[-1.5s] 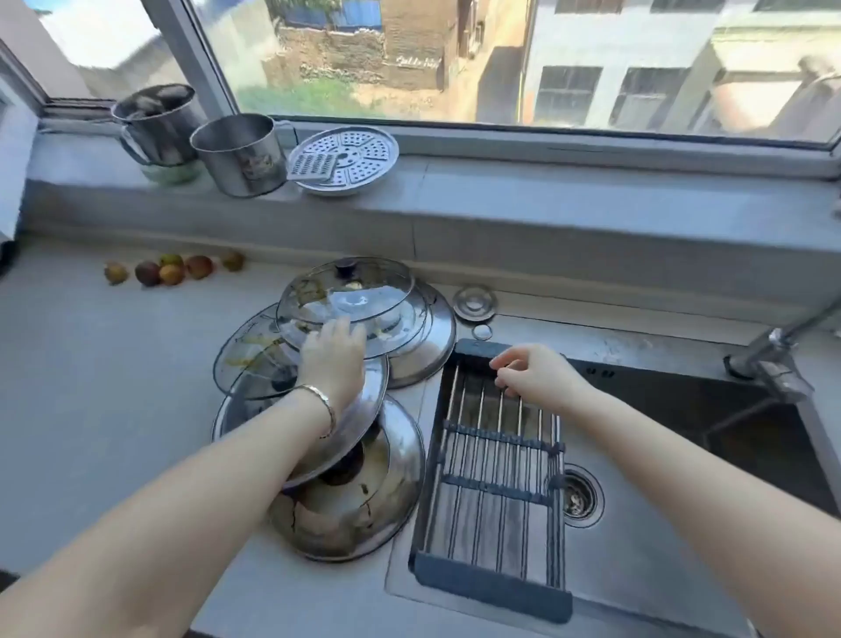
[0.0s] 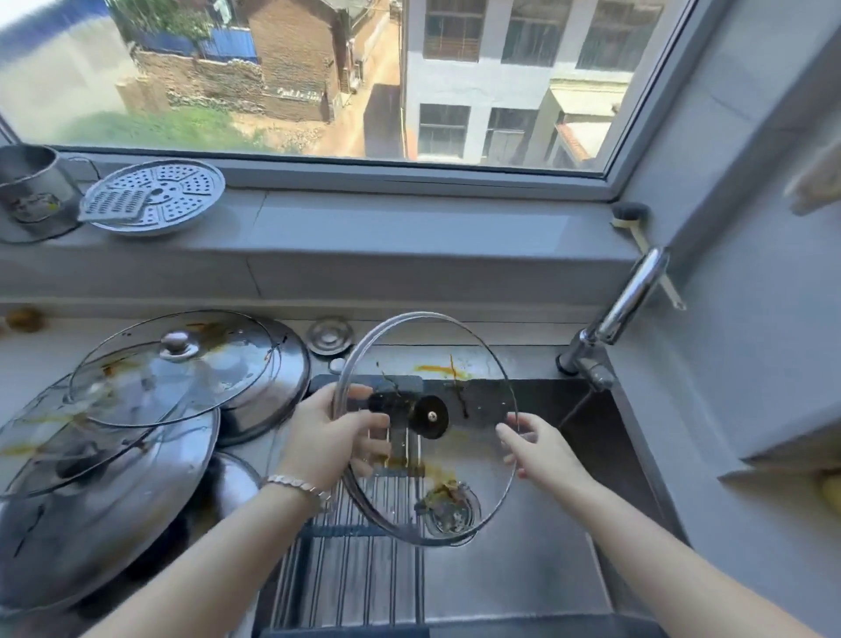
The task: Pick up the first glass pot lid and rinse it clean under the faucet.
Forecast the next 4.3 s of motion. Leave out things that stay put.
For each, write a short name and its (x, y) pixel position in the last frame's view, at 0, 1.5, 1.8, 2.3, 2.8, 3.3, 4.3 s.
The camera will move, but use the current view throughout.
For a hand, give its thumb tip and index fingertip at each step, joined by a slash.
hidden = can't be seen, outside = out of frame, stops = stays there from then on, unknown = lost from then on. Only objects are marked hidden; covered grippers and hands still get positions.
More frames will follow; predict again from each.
glass pot lid with black knob: (427, 428) (544, 414) (545, 412) (563, 424) (573, 440) (566, 445) (543, 440)
chrome faucet lever handle: (578, 405) (611, 385) (617, 383) (620, 394) stops
left hand: (370, 411)/(374, 395) (470, 380)/(483, 405) (470, 381)/(485, 404) (485, 385)/(498, 409) (487, 401)/(502, 427) (482, 405)/(497, 433) (474, 399)/(483, 434)
right hand: (497, 426)/(500, 421) (607, 387)/(596, 405) (609, 390)/(609, 404) (535, 455)/(499, 399) (516, 452)/(502, 397) (511, 404)/(522, 359) (505, 471)/(490, 415)

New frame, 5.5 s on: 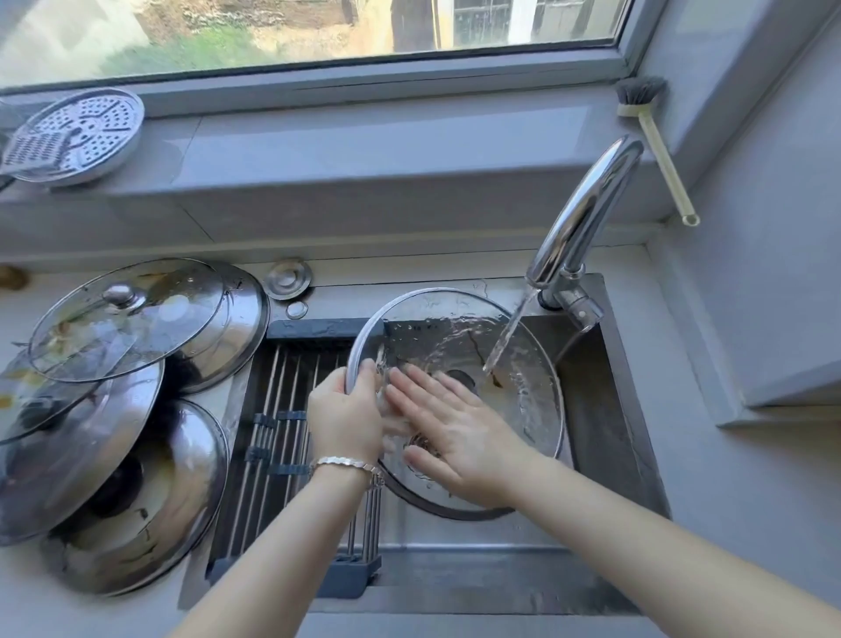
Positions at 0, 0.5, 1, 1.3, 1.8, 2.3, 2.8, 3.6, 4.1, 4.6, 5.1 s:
glass pot lid with black knob: (456, 401) (474, 372) (412, 326) (421, 335) (469, 464) (509, 466) (496, 429) (479, 430) (449, 395) (434, 384) (497, 417)
left hand: (372, 356)/(378, 391) (383, 345)/(397, 380) (322, 305)/(342, 331) (331, 317)/(350, 345) (397, 432)/(396, 465) (511, 435)/(511, 449) (408, 351)/(443, 393) (396, 351)/(436, 393) (344, 357)/(395, 379) (332, 361)/(381, 376) (385, 375)/(433, 394)
right hand: (403, 442)/(396, 372) (387, 377)/(385, 315) (488, 408)/(479, 397) (464, 458)/(454, 436) (505, 488)/(521, 470) (482, 426)/(494, 419) (425, 390)/(438, 326) (403, 355)/(429, 305) (481, 382)/(487, 341) (456, 401)/(476, 341) (410, 390)/(401, 343)

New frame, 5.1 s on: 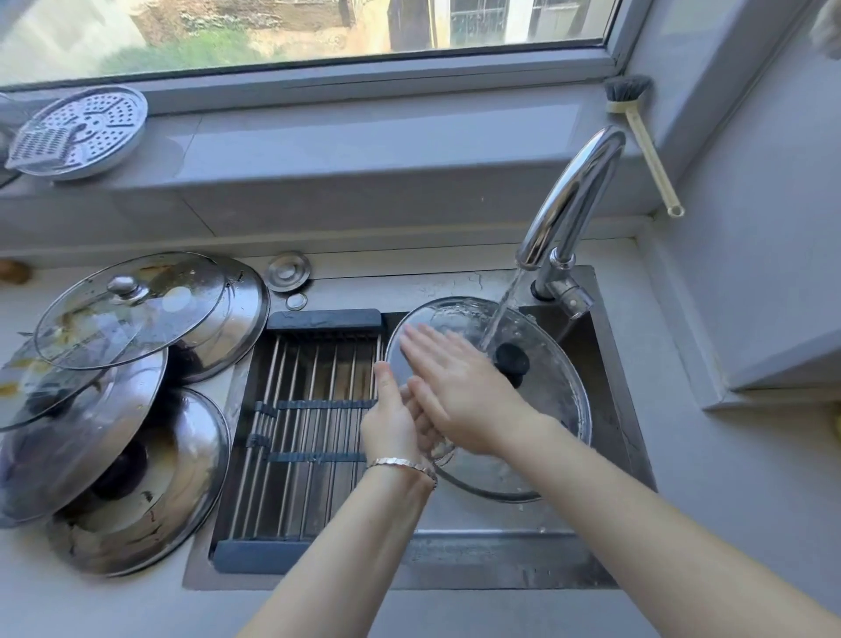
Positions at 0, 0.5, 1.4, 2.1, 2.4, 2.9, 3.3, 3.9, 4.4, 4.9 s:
glass pot lid with black knob: (489, 396) (478, 382) (440, 385) (466, 394) (508, 408) (441, 397) (440, 445) (495, 447) (426, 429) (476, 392)
left hand: (383, 356)/(428, 374) (375, 345)/(417, 365) (345, 339)/(388, 368) (364, 352)/(405, 369) (411, 404)/(435, 414) (359, 366)/(374, 384) (420, 411)/(423, 413) (397, 422)/(404, 449) (355, 358)/(364, 366) (394, 399)/(431, 416)
right hand: (406, 368)/(398, 326) (398, 352)/(390, 307) (457, 345)/(473, 352) (549, 357)/(532, 378) (571, 341)/(559, 350) (510, 356)/(497, 368) (455, 452)/(450, 413) (549, 398)/(538, 395) (484, 451)/(480, 438) (517, 350)/(511, 337)

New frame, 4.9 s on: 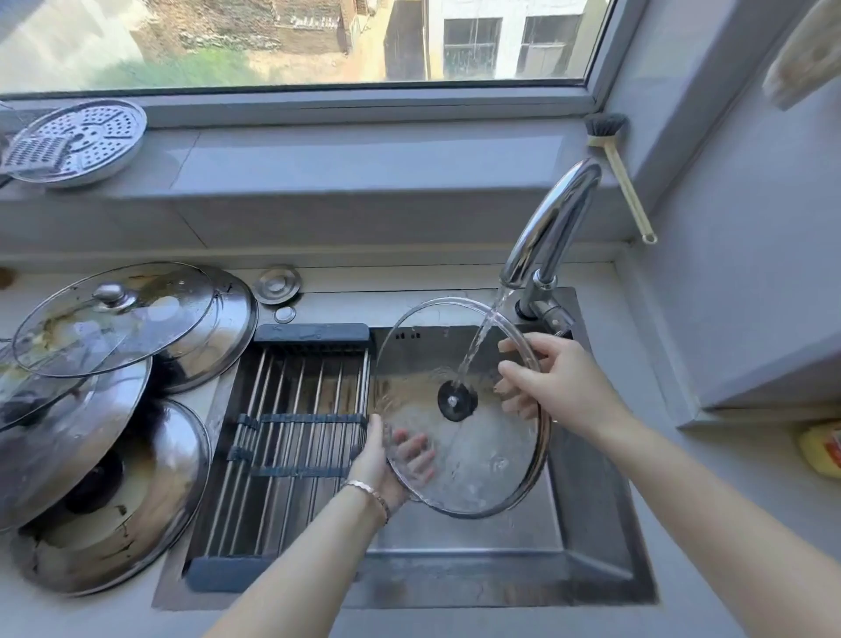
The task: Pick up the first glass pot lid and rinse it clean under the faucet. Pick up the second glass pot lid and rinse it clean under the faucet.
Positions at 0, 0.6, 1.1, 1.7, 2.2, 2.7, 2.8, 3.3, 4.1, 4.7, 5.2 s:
glass pot lid with black knob: (460, 405) (424, 407) (417, 426) (455, 428) (456, 444) (350, 392) (337, 403) (320, 418) stops
glass pot lid with steel knob: (113, 318) (113, 318) (113, 318) (113, 318) (113, 318) (113, 318) (113, 318) (113, 318) (114, 317) (126, 310) (128, 271)
left hand: (380, 412)/(415, 430) (347, 373)/(355, 392) (350, 388)/(349, 406) (389, 391)/(394, 399) (324, 478)/(335, 479) (220, 478)/(229, 481) (213, 470)/(221, 472) (201, 450)/(209, 450) (81, 352)/(87, 353) (94, 323)/(82, 324) (35, 338)/(26, 327)
right hand: (500, 364)/(494, 351) (551, 347)/(543, 341) (484, 367)/(496, 342) (464, 412)/(463, 406) (466, 401)/(463, 400) (392, 378)/(392, 370) (371, 387)/(379, 382) (356, 395)/(359, 399) (221, 364)/(227, 354) (215, 384)/(217, 385) (258, 315)/(251, 335)

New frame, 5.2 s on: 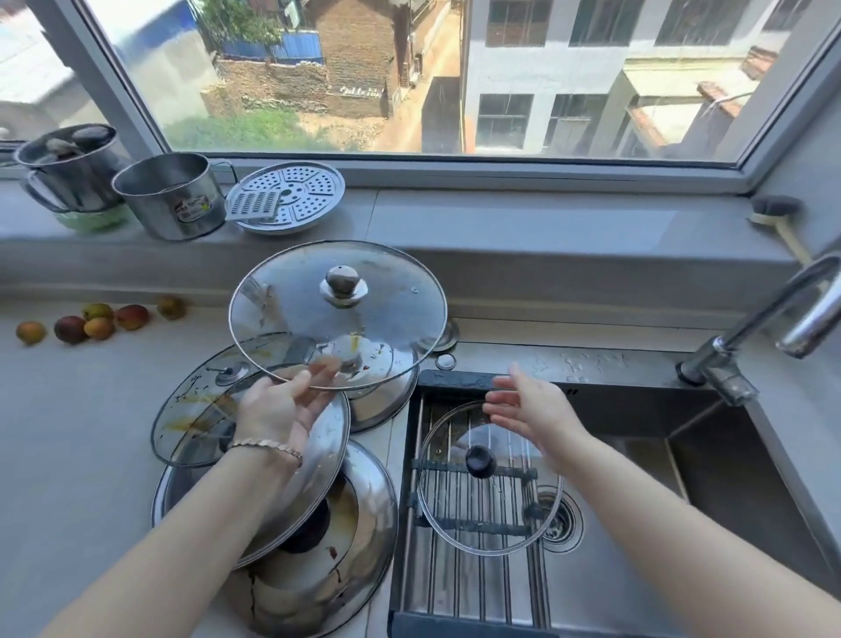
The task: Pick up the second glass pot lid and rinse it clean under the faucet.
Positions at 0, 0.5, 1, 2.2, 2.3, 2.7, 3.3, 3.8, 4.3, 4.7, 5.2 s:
glass pot lid with steel knob: (338, 313) (563, 458) (640, 482) (658, 464) (662, 467) (672, 477) (688, 495) (675, 495) (653, 472) (625, 446) (616, 446)
chrome faucet lever handle: (698, 417) (698, 417) (698, 417) (729, 410) (732, 410) (769, 415) stops
left hand: (310, 375)/(309, 364) (506, 457)/(521, 466) (604, 442)/(638, 455) (638, 393)/(666, 411) (640, 393)/(668, 413) (654, 401)/(684, 421) (664, 416)/(701, 449) (655, 417)/(691, 447) (625, 406)/(663, 434) (596, 391)/(633, 415) (587, 407)/(624, 424)
right hand: (507, 367)/(486, 385) (700, 445)/(688, 475) (784, 463)/(758, 496) (736, 399)/(727, 417) (738, 400)/(730, 418) (695, 401)/(683, 367) (672, 390)/(681, 358) (667, 398)/(675, 364) (690, 398)/(665, 377) (702, 406)/(706, 410) (702, 408)/(685, 388)

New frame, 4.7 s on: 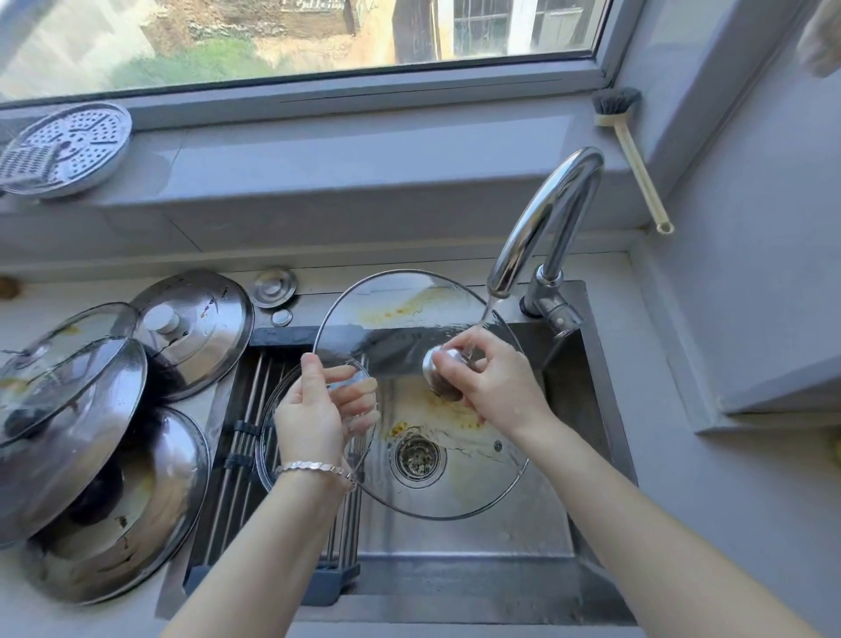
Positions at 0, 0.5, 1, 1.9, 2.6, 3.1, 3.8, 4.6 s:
glass pot lid with steel knob: (423, 392) (418, 394) (415, 377) (430, 390) (458, 385) (456, 389) (437, 400) (425, 434)
left hand: (305, 349)/(349, 371) (295, 368)/(342, 381) (288, 367)/(339, 376) (309, 353)/(350, 376) (338, 376)/(378, 391) (336, 372)/(375, 389) (316, 383)/(351, 394) (312, 400)/(352, 421)
right hand: (432, 353)/(438, 356) (436, 354)/(444, 332) (444, 370)/(483, 328) (478, 349)/(486, 314) (455, 446)/(443, 409) (401, 463)/(378, 421) (346, 434)/(336, 388) (489, 418)/(498, 391)

